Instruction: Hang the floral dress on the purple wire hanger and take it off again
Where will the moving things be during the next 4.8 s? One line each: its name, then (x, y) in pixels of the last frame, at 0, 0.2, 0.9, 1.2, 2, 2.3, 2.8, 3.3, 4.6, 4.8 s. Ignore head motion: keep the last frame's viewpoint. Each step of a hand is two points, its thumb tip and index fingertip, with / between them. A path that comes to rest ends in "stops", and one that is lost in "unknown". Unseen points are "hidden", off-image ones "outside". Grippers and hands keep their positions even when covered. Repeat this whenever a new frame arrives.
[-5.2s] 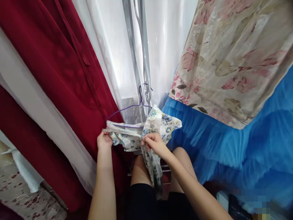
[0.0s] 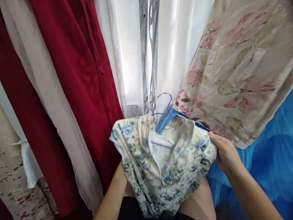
white dress with blue floral print: (163, 171) (157, 157) (154, 165) (150, 160) (155, 158) (157, 157) (157, 146) (160, 155) (173, 183) (168, 196)
purple wire hanger: (166, 127) (159, 118) (155, 126) (156, 126) (157, 121) stops
right hand: (204, 134)/(203, 138) (194, 122)/(192, 125) (188, 171)/(182, 174) (159, 169)/(158, 182) (166, 175)/(169, 186) (163, 176)/(163, 185) (162, 124)/(161, 129) (165, 131)/(165, 136) unknown

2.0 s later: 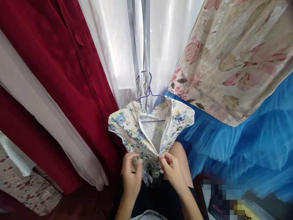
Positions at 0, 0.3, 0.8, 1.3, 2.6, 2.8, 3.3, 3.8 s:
white dress with blue floral print: (149, 141) (151, 139) (150, 129) (152, 138) (165, 161) (160, 173) (172, 176) (147, 148)
left hand: (139, 159)/(136, 154) (156, 158)/(156, 158) (157, 163)/(157, 165) (152, 116)/(155, 110) (165, 148)/(168, 151) (160, 146)/(164, 148) (152, 196)/(153, 186) (117, 134)/(115, 133)
right hand: (159, 155)/(162, 164) (157, 156)/(157, 163) (155, 106)/(154, 112) (158, 112)/(158, 118) unknown

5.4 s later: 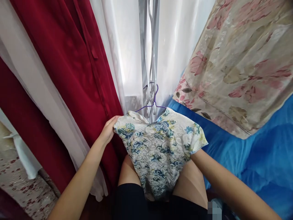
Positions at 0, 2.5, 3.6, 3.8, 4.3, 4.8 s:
white dress with blue floral print: (158, 150) (141, 149) (146, 144) (146, 150) (148, 143) (156, 152)

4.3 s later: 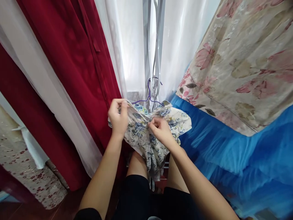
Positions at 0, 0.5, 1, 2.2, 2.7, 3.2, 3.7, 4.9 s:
white dress with blue floral print: (150, 137) (158, 146) (164, 175) (164, 146) (154, 139) (155, 140) (155, 139) (150, 140)
purple wire hanger: (149, 108) (149, 108) (149, 108) (149, 108) (149, 108) (149, 108) (144, 101) (157, 102)
left hand: (125, 101)/(127, 102) (129, 137)/(128, 141) (164, 149)/(166, 150) (147, 152)/(146, 156) (116, 127)/(118, 126) (127, 104)/(123, 102) (133, 105)/(128, 109) unknown
right hand: (149, 124)/(152, 129) (168, 141)/(167, 146) (164, 162)/(159, 156) (166, 107)/(168, 110) (169, 109)/(171, 110) (179, 110)/(175, 113) (189, 92)/(186, 100) (186, 125)/(187, 104)

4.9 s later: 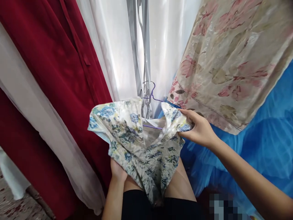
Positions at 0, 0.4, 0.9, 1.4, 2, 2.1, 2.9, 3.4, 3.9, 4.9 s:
white dress with blue floral print: (146, 150) (150, 157) (151, 152) (154, 149) (152, 145) (153, 144) (152, 140) (167, 150) (179, 160) (148, 150)
purple wire hanger: (150, 111) (151, 121) (155, 120) (155, 116) stops
right hand: (180, 131)/(178, 111) (188, 144)/(195, 129) (166, 166)/(171, 179) (165, 172)/(167, 182) (161, 117)/(160, 121) (161, 117)/(160, 121) (157, 134)/(161, 139) (183, 150)/(184, 156) (174, 166)/(164, 163) (160, 128)/(161, 132)

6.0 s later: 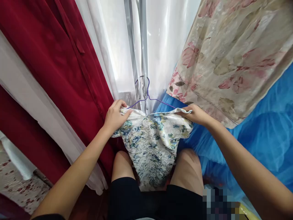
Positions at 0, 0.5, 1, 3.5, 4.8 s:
white dress with blue floral print: (152, 144) (153, 139) (151, 140) (136, 143) (141, 136)
purple wire hanger: (148, 108) (148, 108) (148, 108) (140, 111) (138, 106)
left hand: (131, 110)/(127, 107) (117, 110)/(117, 112) (109, 119)/(113, 119) (133, 165)/(134, 157) (158, 163)/(159, 167)
right hand: (177, 114)/(179, 117) (176, 108)/(173, 113) (183, 111)/(176, 114) (152, 155)/(150, 161) (142, 104)/(142, 114)

